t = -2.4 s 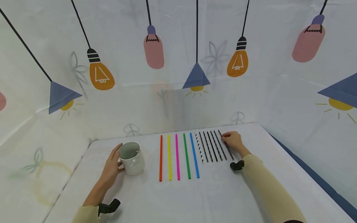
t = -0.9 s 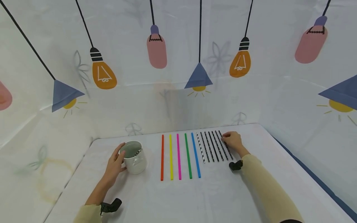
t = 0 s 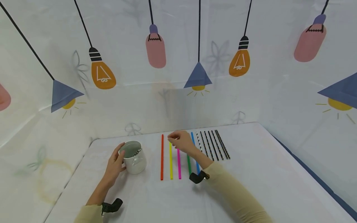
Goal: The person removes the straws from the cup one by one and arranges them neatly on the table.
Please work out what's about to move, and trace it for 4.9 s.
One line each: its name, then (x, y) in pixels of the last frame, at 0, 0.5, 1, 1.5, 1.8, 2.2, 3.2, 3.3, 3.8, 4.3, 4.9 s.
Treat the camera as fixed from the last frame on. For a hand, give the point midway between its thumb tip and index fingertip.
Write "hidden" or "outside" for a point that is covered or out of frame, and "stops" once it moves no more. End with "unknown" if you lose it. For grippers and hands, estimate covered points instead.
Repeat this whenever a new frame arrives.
black patterned paper straw: hidden hidden (133, 157) (136, 153) (143, 151) (166, 143) (212, 134) (215, 133) (224, 133) (229, 138) (228, 140)
right hand: (168, 140) (138, 151) (133, 157) (136, 152) (145, 147) (167, 141) (217, 121) (220, 120) (226, 121) (227, 126) (226, 132)

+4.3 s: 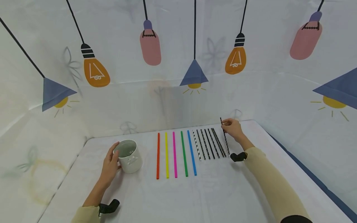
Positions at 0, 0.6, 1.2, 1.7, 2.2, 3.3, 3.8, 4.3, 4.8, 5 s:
right hand: (224, 125) (222, 130) (222, 132) (222, 133) (222, 133) (220, 129) (195, 126) (166, 130) (142, 143) (136, 148)

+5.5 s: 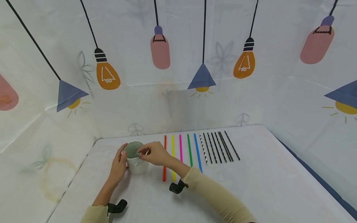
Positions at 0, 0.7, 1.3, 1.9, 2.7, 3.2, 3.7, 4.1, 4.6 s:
black paper straw with white marks: (138, 155) (141, 154) (160, 152) (188, 148) (219, 149) (241, 144) stops
right hand: (137, 157) (142, 156) (161, 149) (190, 143) (219, 134) (233, 132) (236, 133) stops

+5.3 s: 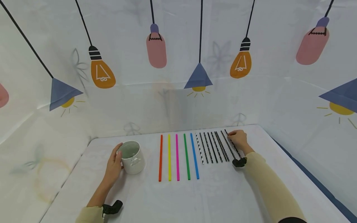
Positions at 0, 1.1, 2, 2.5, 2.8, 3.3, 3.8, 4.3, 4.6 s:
right hand: (231, 137) (230, 137) (221, 129) (182, 129) (161, 134) (138, 142) (132, 153) (129, 159) (129, 157)

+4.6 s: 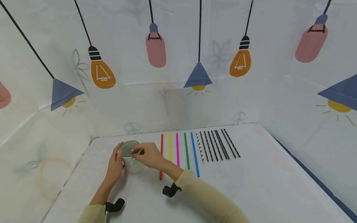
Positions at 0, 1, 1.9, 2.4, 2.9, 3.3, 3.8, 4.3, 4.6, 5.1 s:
black and white striped straw: (133, 155) (165, 150) (218, 150) (234, 141) (239, 140) (239, 142) stops
right hand: (130, 157) (168, 148) (218, 138) (232, 131) (237, 129) (237, 132) (236, 133) (234, 133) stops

